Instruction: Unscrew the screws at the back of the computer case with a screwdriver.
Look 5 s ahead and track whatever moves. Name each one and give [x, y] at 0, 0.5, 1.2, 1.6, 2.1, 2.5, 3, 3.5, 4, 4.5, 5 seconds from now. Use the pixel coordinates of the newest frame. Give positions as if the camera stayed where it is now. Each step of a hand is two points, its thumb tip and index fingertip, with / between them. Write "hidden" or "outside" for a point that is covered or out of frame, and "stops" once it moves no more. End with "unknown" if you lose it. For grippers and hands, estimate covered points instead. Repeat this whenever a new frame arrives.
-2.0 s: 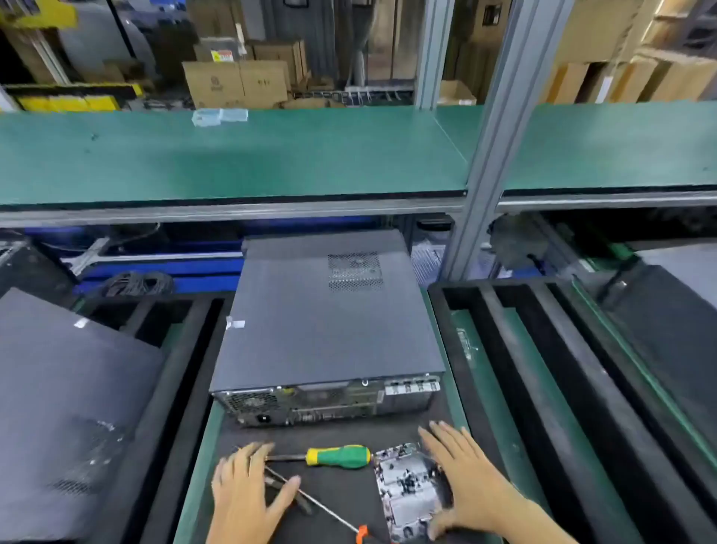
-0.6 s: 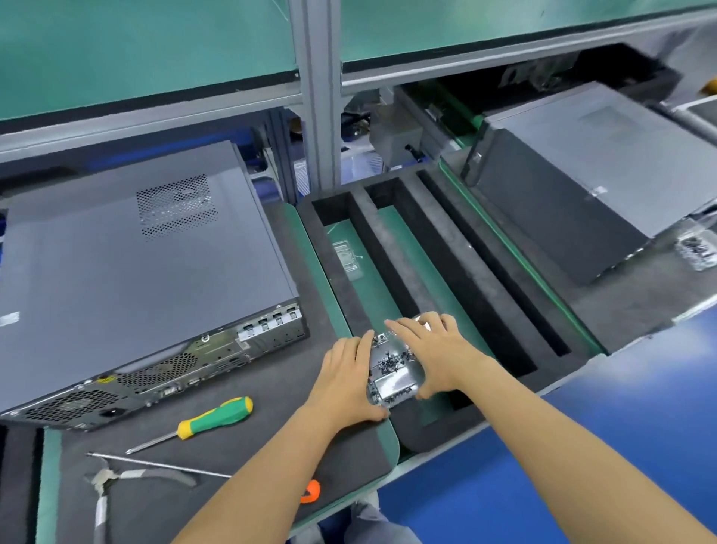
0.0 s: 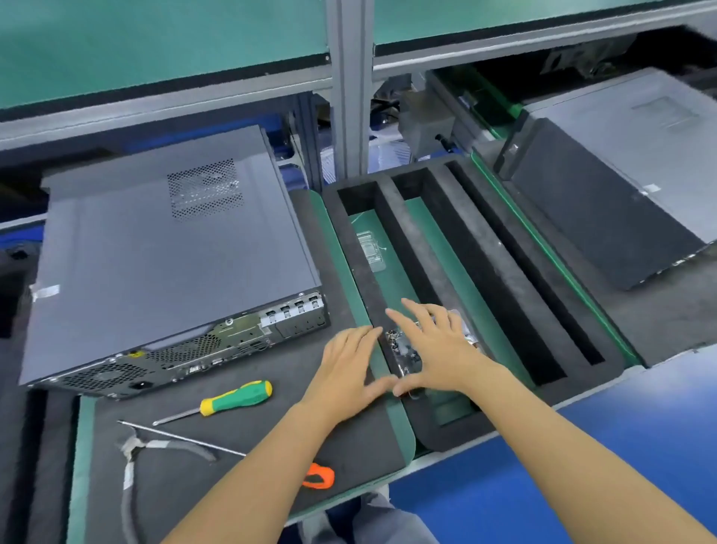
clear plastic screw tray: [408, 350] [439, 352] stops
green and yellow screwdriver: [226, 402] [230, 402] [313, 414] [337, 371] [337, 369] [342, 369] [340, 351] [344, 355] [345, 358] [334, 363] [337, 366]
left hand: [399, 377]/[379, 326] [206, 400]/[206, 386] [261, 352]/[267, 349] [307, 302]/[314, 298] [305, 303]/[313, 302] [308, 298]/[312, 303] [319, 297]/[322, 301] [318, 295]/[324, 302] [316, 300]/[328, 301] [315, 302]/[326, 304] [317, 304]/[326, 309]
right hand: [391, 392]/[391, 308] [240, 424]/[234, 387] [307, 428]/[300, 413] [335, 381]/[314, 372] [336, 375]/[322, 381] [338, 364]/[315, 369] [326, 365]/[334, 365] [343, 366]/[345, 370] [349, 366]/[344, 369] [348, 370]/[324, 381] [355, 370]/[318, 382]

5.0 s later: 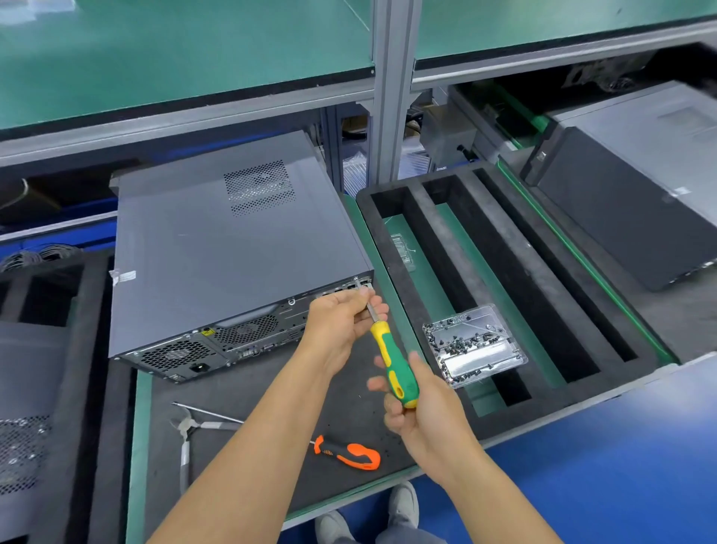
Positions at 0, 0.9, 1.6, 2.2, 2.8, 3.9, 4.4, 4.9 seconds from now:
right hand: [408, 351]/[373, 362] [382, 350]/[398, 348] [409, 355]/[387, 376] [417, 346]/[379, 359] [400, 354]/[383, 362] [401, 355]/[385, 360] [427, 350]/[389, 357] [433, 341]/[404, 343]

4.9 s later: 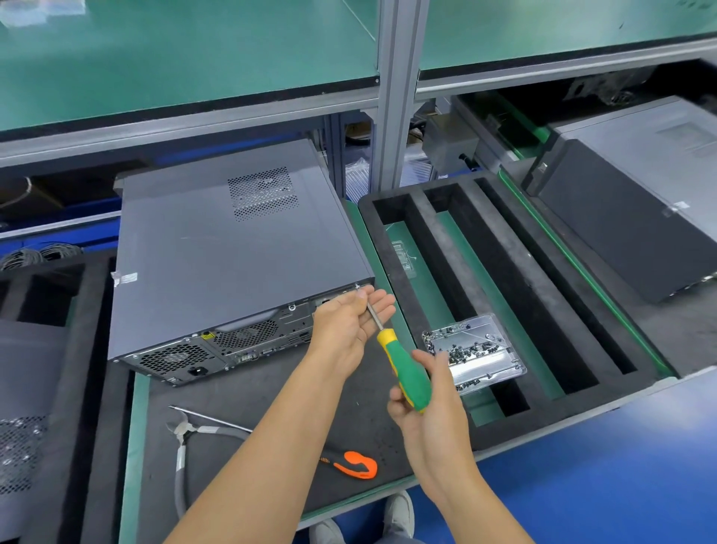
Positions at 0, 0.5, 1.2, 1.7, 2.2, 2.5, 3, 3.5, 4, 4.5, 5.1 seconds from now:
green and yellow screwdriver: [397, 354] [399, 348] [425, 359] [460, 375] [438, 380] [346, 399] [230, 418] [220, 416] [217, 421] [213, 422] [212, 418]
left hand: [366, 294]/[376, 293] [370, 293]/[377, 293] [359, 299]/[366, 301] [433, 367]/[430, 372] [395, 351]/[402, 344] [289, 348]/[307, 349] [197, 358]/[206, 351] [201, 348]/[209, 340] [203, 346]/[206, 342] stops
right hand: [432, 351]/[403, 352] [415, 352]/[414, 352] [444, 367]/[435, 361] [479, 384]/[468, 377] [457, 385]/[446, 383] [361, 401]/[350, 404] [236, 424]/[217, 420] [218, 421]/[196, 417] [212, 423]/[197, 425] [212, 424]/[196, 424] [211, 417]/[193, 422]

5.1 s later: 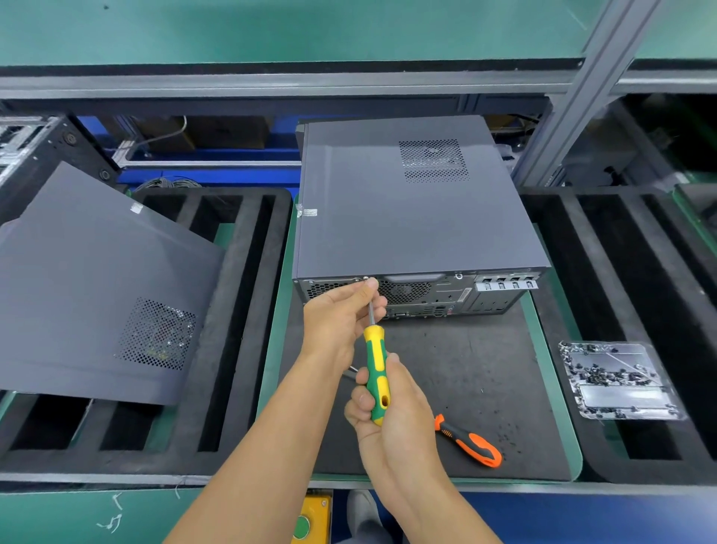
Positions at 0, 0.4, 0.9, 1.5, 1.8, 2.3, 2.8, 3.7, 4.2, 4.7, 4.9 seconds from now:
green and yellow screwdriver: [376, 357] [373, 357] [371, 354] [371, 355] [365, 360] [373, 363] [378, 360] [378, 361] [359, 358] [243, 359] [217, 358]
left hand: [376, 285]/[373, 290] [379, 286]/[370, 287] [375, 288]/[377, 290] [381, 286]/[381, 298] [373, 287]/[380, 296] [376, 291]/[381, 302] [375, 290]/[374, 300] [371, 293]/[385, 299] [342, 293]/[350, 297] [249, 292]/[260, 296] [243, 287]/[253, 293]
right hand: [385, 355]/[362, 355] [380, 354]/[350, 352] [369, 359]/[357, 378] [350, 368]/[354, 369] [374, 371]/[336, 378] [384, 360]/[355, 377] [364, 376]/[370, 373] [387, 371]/[362, 379] [369, 362]/[340, 370] [227, 365]/[216, 377] [192, 368]/[180, 381]

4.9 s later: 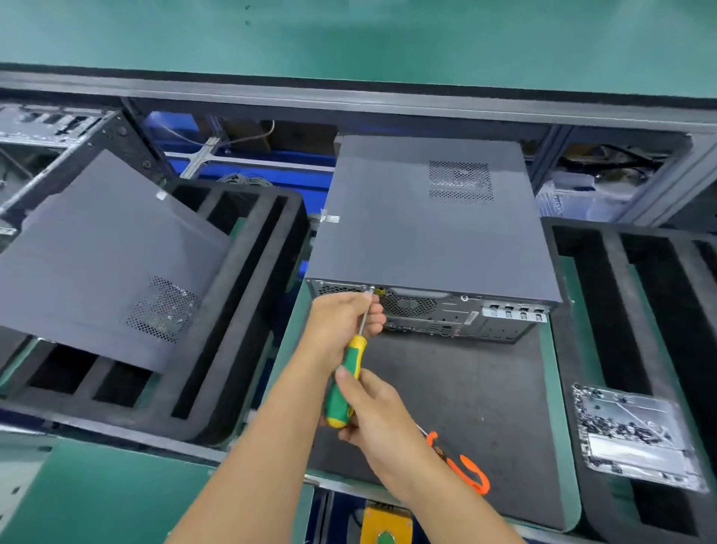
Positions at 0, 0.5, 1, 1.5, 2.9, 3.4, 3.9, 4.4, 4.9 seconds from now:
green and yellow screwdriver: [350, 363] [369, 364] [368, 365] [364, 368] [546, 430] [643, 462] [548, 430] [451, 422] [449, 394]
left hand: [370, 297]/[379, 304] [376, 296]/[380, 306] [383, 299]/[383, 309] [376, 296]/[382, 305] [499, 409]/[502, 407] [618, 441]/[620, 430] [504, 371]/[515, 376] [432, 370]/[436, 364] [400, 360]/[399, 355]
right hand: [337, 370]/[321, 380] [366, 356]/[345, 376] [352, 372]/[347, 372] [355, 377]/[344, 386] [521, 445]/[528, 436] [606, 477]/[618, 464] [530, 434]/[524, 435] [444, 420]/[433, 423] [445, 395]/[444, 373]

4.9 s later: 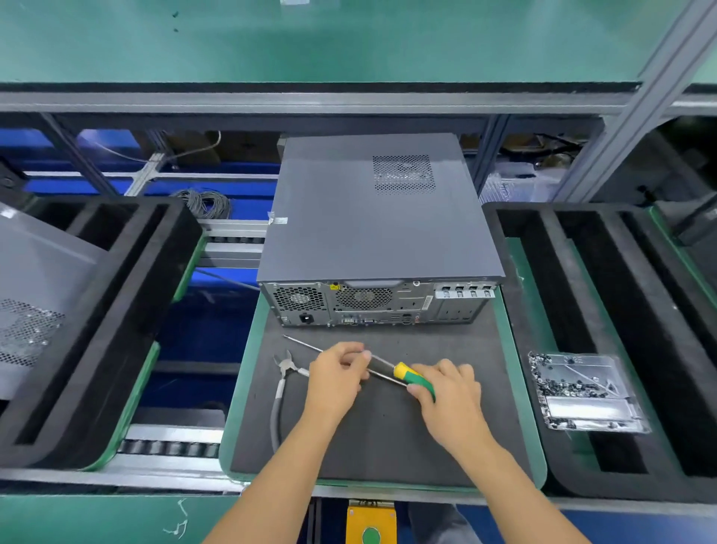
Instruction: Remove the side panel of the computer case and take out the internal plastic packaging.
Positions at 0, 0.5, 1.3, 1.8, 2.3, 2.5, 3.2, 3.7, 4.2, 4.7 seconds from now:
green and yellow screwdriver: [412, 378] [429, 356] stops
gray computer side panel: [376, 207] [382, 206] [379, 213] [381, 205] [390, 246] [411, 221] outside outside outside outside
left hand: [365, 353]/[363, 348] [349, 298]/[333, 239] [345, 298]/[339, 236] [288, 267]/[322, 236] [297, 303]/[327, 290] [302, 245]/[310, 241] [504, 263]/[493, 209] [662, 293]/[658, 267] [655, 302]/[647, 283] [591, 281]/[610, 265]
right hand: [411, 381]/[409, 360] [413, 334]/[432, 311] [412, 289]/[408, 235] [437, 287]/[421, 241] [395, 333]/[379, 283] [429, 265]/[404, 250] outside outside outside outside

